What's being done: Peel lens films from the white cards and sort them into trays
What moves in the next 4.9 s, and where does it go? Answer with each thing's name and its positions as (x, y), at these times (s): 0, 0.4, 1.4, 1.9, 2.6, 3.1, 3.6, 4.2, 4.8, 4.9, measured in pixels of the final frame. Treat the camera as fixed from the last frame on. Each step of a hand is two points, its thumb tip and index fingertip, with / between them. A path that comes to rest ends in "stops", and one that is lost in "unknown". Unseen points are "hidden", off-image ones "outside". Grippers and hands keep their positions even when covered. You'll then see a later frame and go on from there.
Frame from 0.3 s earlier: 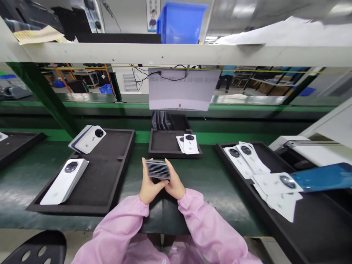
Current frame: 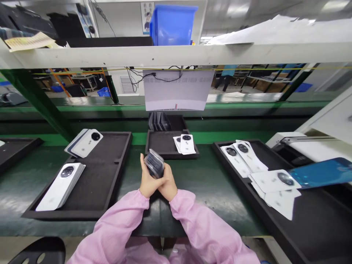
thick stack of white cards: (155, 165) (150, 166) (150, 169) (149, 168) (153, 170) (156, 173) (161, 172) (163, 169) (166, 165) (166, 165)
left hand: (167, 176)/(142, 153) (160, 174)/(142, 150) (159, 177)/(145, 153) (157, 176)/(144, 153) (161, 180)/(148, 153) (165, 187)/(151, 156) (167, 189)/(155, 156) (165, 183)/(156, 157) (163, 179)/(155, 155) (162, 178)/(154, 155)
right hand: (155, 175)/(158, 163) (156, 180)/(157, 163) (165, 174)/(164, 163) (169, 167)/(168, 159) (162, 169)/(158, 160) (166, 185)/(159, 160) (159, 194)/(160, 161) (161, 186)/(161, 160) (163, 182)/(160, 162) (163, 181)/(160, 163)

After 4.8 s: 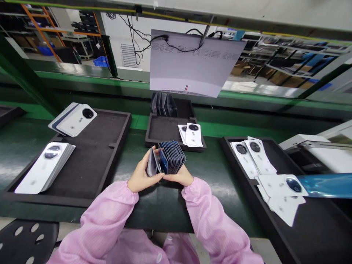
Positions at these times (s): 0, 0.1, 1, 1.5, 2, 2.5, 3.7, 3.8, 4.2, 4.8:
thick stack of white cards: (168, 158) (169, 158) (169, 160) (168, 160) (169, 159) (172, 157) (168, 160) (168, 160) (169, 160) (172, 174)
left hand: (163, 175)/(156, 146) (163, 174)/(156, 145) (166, 177)/(153, 147) (165, 175)/(157, 149) (166, 176)/(156, 148) (163, 174)/(156, 148) (169, 175)/(157, 148) (168, 176)/(157, 148) (171, 176)/(159, 148) (169, 186)/(177, 186)

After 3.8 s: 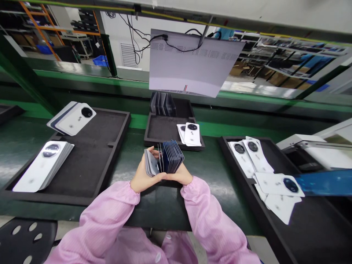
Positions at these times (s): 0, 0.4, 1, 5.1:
thick stack of white cards: (167, 158) (167, 159) (171, 173) (165, 171)
left hand: (166, 174)/(155, 146) (169, 174)/(158, 147) (167, 184)/(175, 184) (154, 171)/(175, 174)

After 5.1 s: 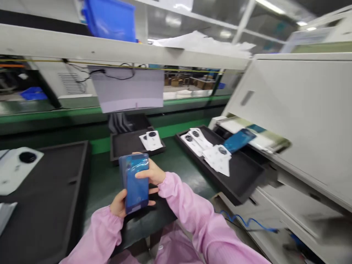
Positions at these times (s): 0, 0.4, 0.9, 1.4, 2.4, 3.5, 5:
thick stack of white cards: (135, 183) (135, 178) (141, 175) (138, 174) (140, 183) (137, 182) (133, 186)
left hand: (125, 187)/(146, 182) (144, 198)/(145, 185) (146, 196)/(134, 169) (147, 192)/(123, 172) (145, 200)/(152, 194) (142, 202)/(147, 192) (141, 208)/(145, 190)
right hand: (136, 177)/(135, 155) (143, 177)/(141, 154) (135, 183)/(147, 152) (133, 180)/(147, 156) (141, 178)/(143, 156) (140, 178)/(145, 166) (141, 177)/(140, 168)

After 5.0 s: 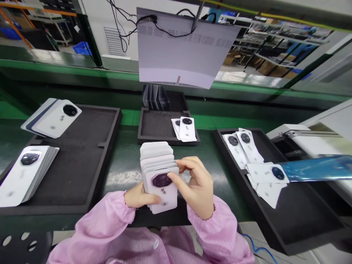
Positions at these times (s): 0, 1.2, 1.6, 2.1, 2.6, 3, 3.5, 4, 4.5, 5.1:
thick stack of white cards: (159, 176) (154, 175) (150, 166) (155, 170) (154, 171) (154, 169) (158, 172) (153, 170) (158, 176) (158, 177)
small bunch of white cards: (162, 187) (189, 179) (184, 183) stops
white card with black lens: hidden (155, 179) (151, 167) (157, 172) (156, 162) (200, 148) (188, 179) hidden hidden hidden
white card with black lens: hidden hidden hidden hidden hidden (154, 169) (159, 172) (167, 165) (166, 154) (169, 148)
left hand: (161, 201)/(168, 182) (158, 192)/(168, 178) (153, 176)/(161, 161) (159, 182)/(166, 169) (158, 183)/(166, 164) (157, 187)/(165, 170) (162, 187)/(169, 173) (159, 182)/(166, 164) (157, 185)/(171, 178) (160, 198)/(174, 181)
right hand: (172, 174)/(176, 163) (200, 162)/(205, 160) (194, 161)/(197, 156) (163, 172)/(168, 162) (160, 155)/(165, 152) (200, 150)/(206, 149) (172, 173)/(177, 163) (169, 165)/(173, 161) (167, 156)/(173, 152) (170, 151)/(176, 146)

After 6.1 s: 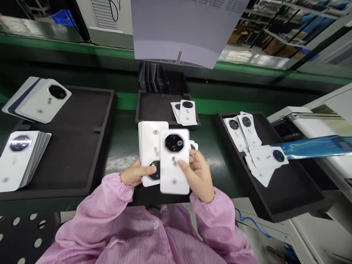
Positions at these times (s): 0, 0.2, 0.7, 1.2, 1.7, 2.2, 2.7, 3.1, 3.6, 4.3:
thick stack of white cards: (152, 154) (157, 158) (158, 161) (159, 161) (159, 161) (159, 161) (159, 161) (160, 162) (160, 161) (162, 163)
white card with black lens: (175, 161) (176, 132) (169, 124) (165, 127) (168, 125) (172, 121) (170, 124) (170, 125) (184, 129) (188, 131)
left hand: (158, 170)/(167, 158) (157, 171)/(172, 161) (160, 180)/(175, 169) (160, 178)/(174, 167) (160, 178)/(175, 171) (161, 178)/(175, 171) (161, 179)/(175, 171) (161, 179)/(176, 172) (160, 179)/(175, 171) (161, 179)/(178, 175)
right hand: (178, 160)/(180, 155) (179, 135)/(184, 132) (169, 127)/(176, 123) (168, 126)/(172, 123) (171, 126)/(175, 122) (173, 128)/(180, 124) (172, 126)/(177, 121) (172, 126)/(176, 121) (188, 122)/(187, 121) (190, 132)/(195, 123)

